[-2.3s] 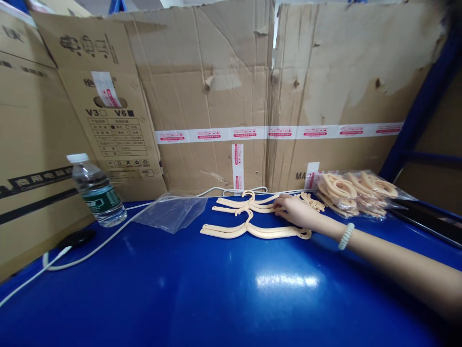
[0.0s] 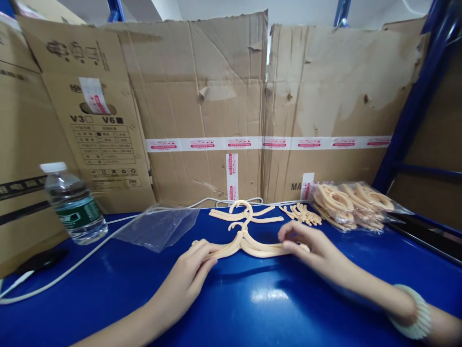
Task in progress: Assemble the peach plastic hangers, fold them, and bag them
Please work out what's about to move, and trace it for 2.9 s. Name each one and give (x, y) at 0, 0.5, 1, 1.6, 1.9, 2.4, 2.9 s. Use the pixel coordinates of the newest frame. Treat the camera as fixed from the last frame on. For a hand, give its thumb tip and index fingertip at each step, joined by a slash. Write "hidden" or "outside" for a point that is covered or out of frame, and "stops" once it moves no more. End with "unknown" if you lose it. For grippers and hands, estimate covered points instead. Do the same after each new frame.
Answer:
peach plastic folding hanger: (243, 232) (243, 234) (239, 232) (239, 236) (240, 239) (241, 242) (233, 220)
small peach plastic clip: hidden (302, 211) (304, 213) (308, 211) (295, 220) (297, 222) (305, 214)
left hand: (217, 256)/(230, 252) (216, 256)/(227, 251) (215, 254)/(225, 251) (214, 253)/(224, 250) (213, 253)/(224, 252) (214, 255)/(225, 252) (214, 253)/(219, 247)
right hand: (286, 238)/(285, 239) (303, 218)/(298, 221) (309, 210)/(307, 211) (296, 224)/(297, 222) (289, 235)/(287, 240) (289, 239)/(295, 245) (296, 225)/(290, 223)

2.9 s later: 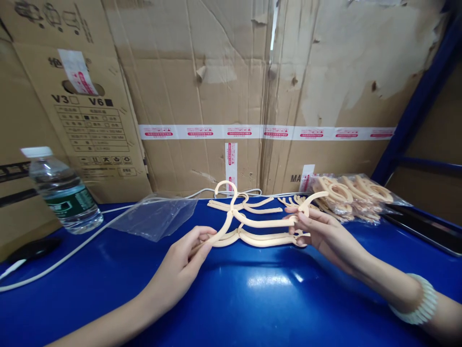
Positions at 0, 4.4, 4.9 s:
peach plastic folding hanger: (232, 210) (238, 241) (237, 243)
small peach plastic clip: (307, 204) (306, 240) (306, 240)
left hand: (213, 242)/(217, 237) (210, 260)/(218, 263) (211, 262)/(218, 263)

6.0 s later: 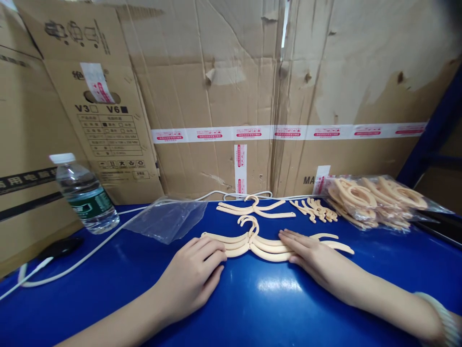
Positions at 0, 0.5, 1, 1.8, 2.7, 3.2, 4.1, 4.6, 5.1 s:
peach plastic folding hanger: (254, 210) (254, 210) (254, 210) (254, 210) (255, 211) (255, 207) (254, 236) (254, 240) (255, 242)
small peach plastic clip: (332, 246) (332, 241) (329, 238) hidden (323, 237) stops
small peach plastic clip: hidden hidden hidden hidden hidden (301, 198) (326, 226) (322, 228) (324, 225)
left hand: (220, 262)/(230, 264) (215, 266)/(236, 255) (221, 264)/(238, 251) (220, 261)/(233, 247) (235, 214)/(235, 209) (237, 209)/(236, 204) (227, 256)/(235, 257) stops
right hand: (287, 255)/(276, 239) (289, 251)/(279, 237) (291, 248)/(277, 235) (302, 227)/(288, 225) (302, 210)/(304, 206) (300, 199)/(301, 199) (314, 238)/(312, 243) (311, 241)/(316, 248) (312, 240)/(318, 245)

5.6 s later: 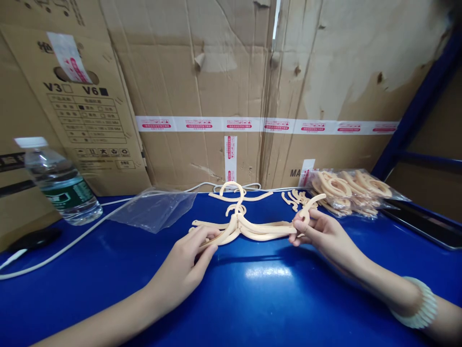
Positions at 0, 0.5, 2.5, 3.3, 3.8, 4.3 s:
peach plastic folding hanger: (237, 214) (236, 221) (238, 231) stops
small peach plastic clip: (307, 207) (308, 215) hidden (303, 227) stops
left hand: (218, 244)/(224, 241) (203, 232)/(208, 236) (210, 245)/(209, 255) (218, 272)/(211, 294) (218, 264)/(219, 280) (216, 269)/(223, 277)
right hand: (293, 222)/(296, 223) (315, 213)/(311, 210) unknown

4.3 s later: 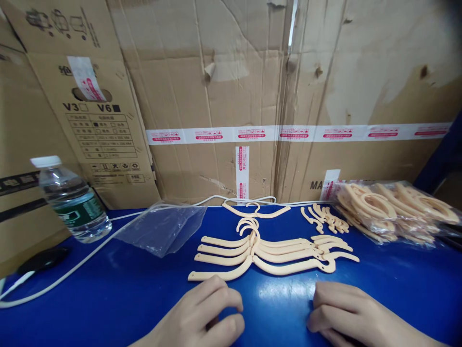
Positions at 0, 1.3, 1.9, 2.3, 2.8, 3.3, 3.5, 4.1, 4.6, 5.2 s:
peach plastic folding hanger: (256, 214) (256, 214) (256, 214) (256, 214) (256, 214) (256, 214) (256, 214) (258, 215) (262, 206) (255, 245)
small peach plastic clip: hidden hidden hidden hidden hidden hidden hidden (316, 218) (338, 200) (337, 220)
left hand: (230, 326)/(238, 332) (220, 314)/(237, 337) (221, 318)/(229, 343) (214, 316)/(222, 335) (208, 298)/(218, 315) (212, 226)/(222, 228) (225, 216)/(230, 217) (244, 217)/(246, 210) (248, 208)/(247, 204) (223, 261)/(224, 261)

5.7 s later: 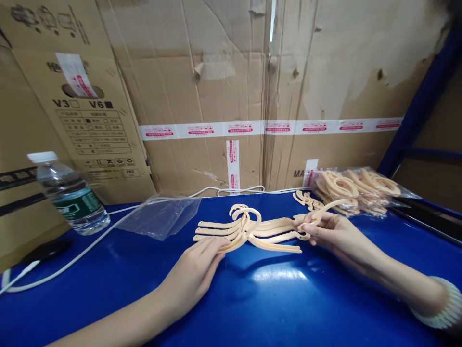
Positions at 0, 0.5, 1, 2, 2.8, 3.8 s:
peach plastic folding hanger: (247, 234) (245, 235) (247, 240) (244, 229) (247, 247) (244, 238)
small peach plastic clip: (319, 212) (315, 217) (312, 218) (321, 213) (318, 238) (318, 231)
left hand: (222, 251)/(234, 244) (220, 249)/(231, 243) (221, 253)/(234, 246) (223, 254)/(232, 244) (217, 258)/(216, 269) (231, 248)/(223, 220)
right hand: (302, 226)/(307, 228) (303, 228)/(303, 234) (302, 233)/(307, 237) (307, 223)/(304, 221) (315, 240)/(318, 238) (276, 243)/(276, 215)

